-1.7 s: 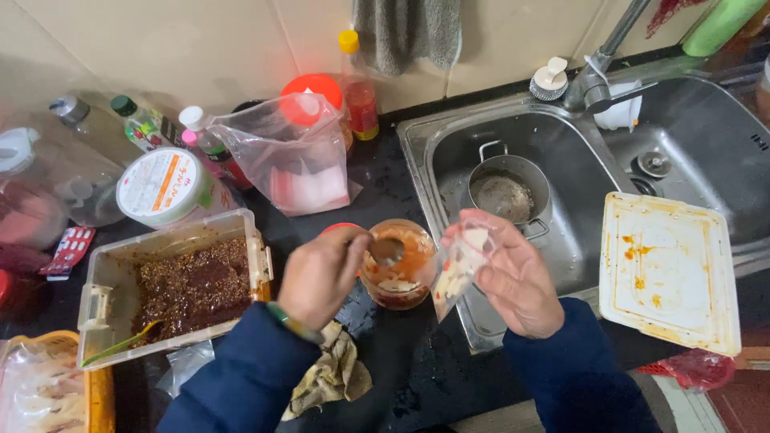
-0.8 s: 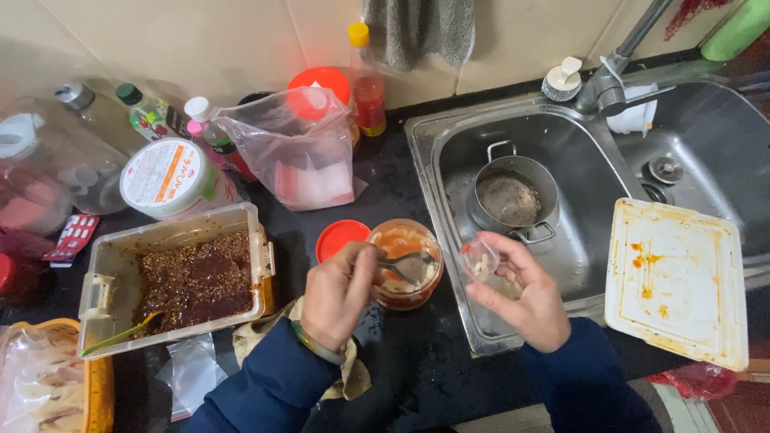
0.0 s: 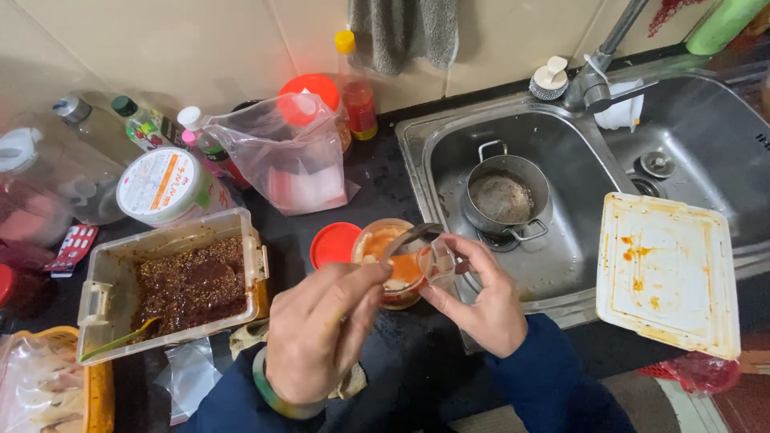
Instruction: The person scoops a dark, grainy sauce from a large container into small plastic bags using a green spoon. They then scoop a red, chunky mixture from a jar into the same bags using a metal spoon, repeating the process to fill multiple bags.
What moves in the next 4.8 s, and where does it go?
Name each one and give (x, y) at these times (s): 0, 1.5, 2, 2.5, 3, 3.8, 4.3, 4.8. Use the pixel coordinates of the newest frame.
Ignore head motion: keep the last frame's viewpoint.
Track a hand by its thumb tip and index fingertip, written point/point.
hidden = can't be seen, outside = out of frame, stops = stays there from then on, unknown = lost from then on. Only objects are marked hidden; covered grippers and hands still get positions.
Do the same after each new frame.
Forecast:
metal spoon: (407, 237) (370, 240) (362, 241) hidden hidden hidden hidden hidden
green plastic spoon: (122, 339) (122, 339) (127, 326) (131, 315) (99, 320) outside (40, 344) (131, 322)
small clear zip bag: (438, 265) (514, 316) (431, 348) (357, 370) (302, 369) (129, 321) (149, 317) (179, 317)
left hand: (375, 290)/(383, 271) (355, 236)/(360, 239) (173, 287)/(174, 279) (153, 320)/(152, 315) (100, 316)/(119, 316) outside outside/(2, 354) (120, 318)/(115, 320)
right hand: (423, 290)/(441, 240) (570, 289)/(496, 250) (457, 321)/(429, 304) (383, 345)/(370, 331) (327, 365)/(325, 332) (126, 354)/(130, 285) (144, 354)/(154, 280) (182, 350)/(187, 283)

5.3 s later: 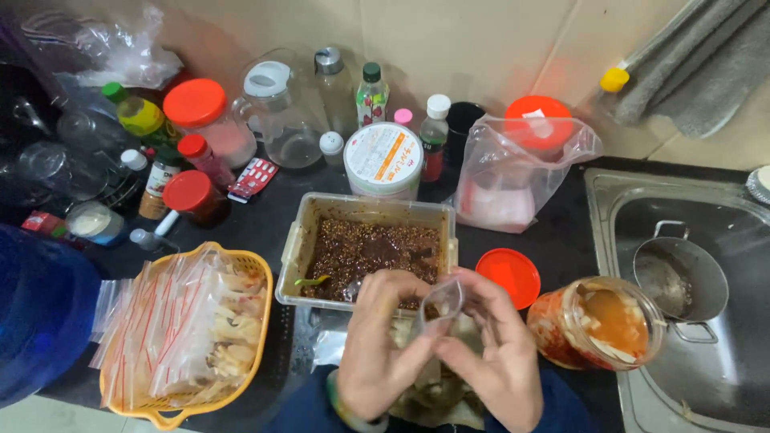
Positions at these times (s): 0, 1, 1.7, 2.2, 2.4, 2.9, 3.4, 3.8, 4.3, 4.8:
small clear zip bag: (439, 310) (342, 391) (206, 321) stops
small clear zip bag: (330, 348) (330, 348) (330, 348) (341, 363) (363, 386) (378, 379) (407, 392) outside (482, 415) outside
left hand: (443, 318)/(432, 298) (328, 397)/(332, 394) (182, 329)/(141, 307) (321, 394)/(320, 376) (348, 396)/(350, 384) (356, 413)/(361, 408) (401, 420)/(387, 430) outside (469, 417)/(464, 417) outside
right hand: (436, 344)/(456, 276) (353, 378)/(355, 380) (365, 382)/(359, 362) (363, 368)/(364, 373) (364, 396)/(365, 392) (376, 404)/(377, 411) (409, 412)/(425, 424) (453, 432)/outside outside outside/(555, 386)

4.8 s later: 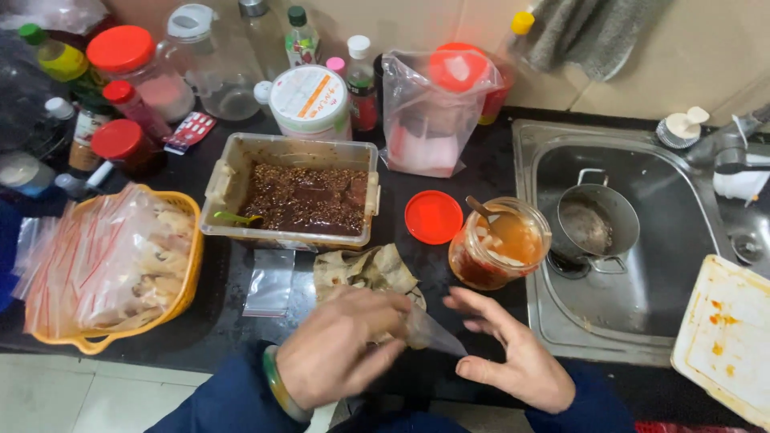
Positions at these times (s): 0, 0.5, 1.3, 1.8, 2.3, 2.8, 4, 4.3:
metal spoon: (486, 214) (486, 214) (492, 227) (504, 242) (499, 219) (494, 247) (492, 235) (511, 244)
small clear zip bag: (431, 333) (467, 369) (524, 356) stops
left hand: (397, 348)/(403, 345) (460, 249)/(455, 225) (494, 212)/(476, 218) (500, 236)/(502, 238) (495, 219)/(476, 224) (494, 242)/(497, 249) (485, 208)/(486, 224) (499, 235)/(498, 237)
right hand: (456, 365)/(453, 291) (468, 381)/(452, 337) (537, 360)/(530, 316) (534, 352)/(527, 310) (528, 350)/(523, 310) (529, 354)/(523, 317) (532, 352)/(529, 318) (528, 348)/(526, 312)

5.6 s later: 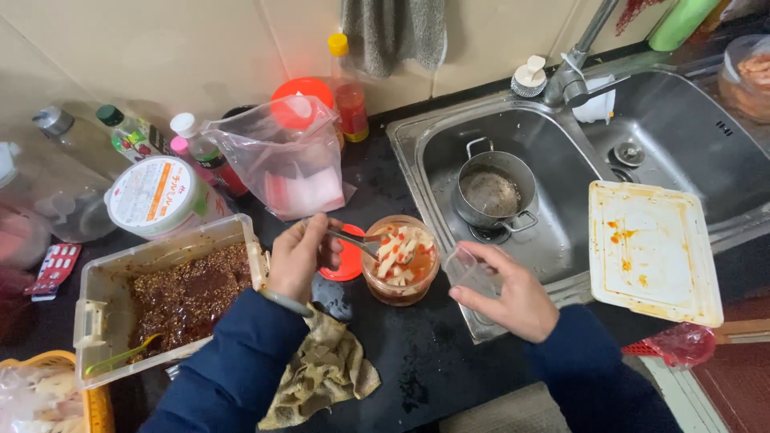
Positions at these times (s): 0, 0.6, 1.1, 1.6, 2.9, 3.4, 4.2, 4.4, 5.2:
metal spoon: (360, 242) (380, 215) (380, 227) (380, 238) (417, 225) stops
green plastic spoon: (122, 356) (122, 356) (122, 356) (122, 356) hidden (61, 343) (61, 358) (40, 354) outside
small clear zip bag: (470, 279) (447, 257) (440, 241) (478, 260) (353, 372) (278, 365) (216, 344) (192, 317) (161, 322)
left hand: (322, 217)/(338, 225) (371, 170)/(378, 197) (441, 156)/(418, 180) (381, 202)/(371, 218) (148, 332)/(148, 335) (55, 336)/(85, 333) (25, 374)/(55, 369) outside/(29, 372) outside
right hand: (452, 296)/(460, 246) (431, 278)/(428, 226) (417, 254)/(436, 210) (504, 254)/(470, 213) (353, 340)/(335, 333) (257, 377)/(268, 326) (198, 365)/(188, 307) (176, 355)/(161, 293) (133, 362)/(126, 294)

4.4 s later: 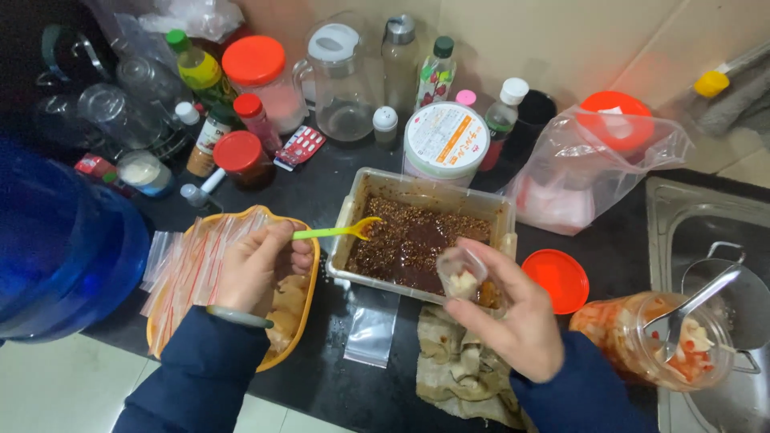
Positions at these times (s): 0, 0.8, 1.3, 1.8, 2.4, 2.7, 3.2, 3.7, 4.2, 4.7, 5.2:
green plastic spoon: (333, 231) (408, 277) (349, 248) (351, 264) stops
small clear zip bag: (461, 275) (442, 265) (451, 275) (446, 288) (425, 320) (401, 334) (285, 335) (247, 295) stops
small clear zip bag: (371, 330) (371, 330) (371, 330) (371, 330) (371, 330) (371, 330) (371, 330) (355, 329) (397, 351) (403, 362) (385, 367)
left hand: (287, 225)/(302, 234) (343, 327)/(357, 306) (330, 251)/(336, 243) (456, 302)/(443, 285) (416, 322)/(412, 318) (392, 343)/(387, 335) (240, 337)/(255, 321) (236, 358)/(240, 343) (401, 376)/(401, 370) (409, 384)/(402, 387) (381, 353)/(379, 348)
right hand: (449, 305)/(462, 243) (423, 292)/(446, 230) (441, 305)/(460, 245) (449, 322)/(469, 256) (449, 310)/(446, 301) (422, 324)/(418, 318) (368, 343)/(361, 335) (379, 339)/(374, 334) (409, 378)/(414, 379) (410, 385)/(414, 389) (411, 366)/(415, 382)

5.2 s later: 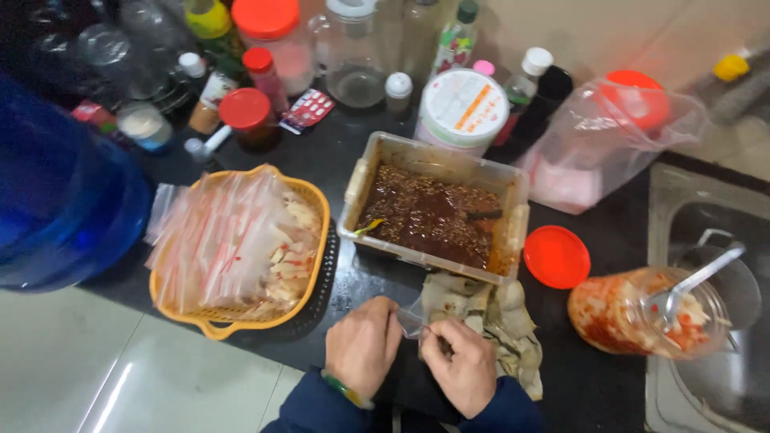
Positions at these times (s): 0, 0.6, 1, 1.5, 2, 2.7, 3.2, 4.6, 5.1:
metal spoon: (691, 283) (691, 283) (691, 283) (691, 283) (691, 283) (692, 283) (665, 291) (624, 278) (739, 312)
small clear zip bag: (411, 322) outside outside hidden outside outside outside outside outside
left hand: (396, 317)/(393, 312) (493, 371)/(483, 364) (537, 385)/(535, 384) outside outside (644, 284)/(695, 288) (674, 273)/(651, 285) (609, 251)/(608, 265) outside/(739, 296)
right hand: (427, 329)/(430, 344) (497, 385)/(497, 353) (576, 420)/(573, 419) outside/(637, 409) outside/(655, 411) outside/(670, 390) outside/(663, 388) (686, 385)/(720, 343) (683, 355)/(735, 315)

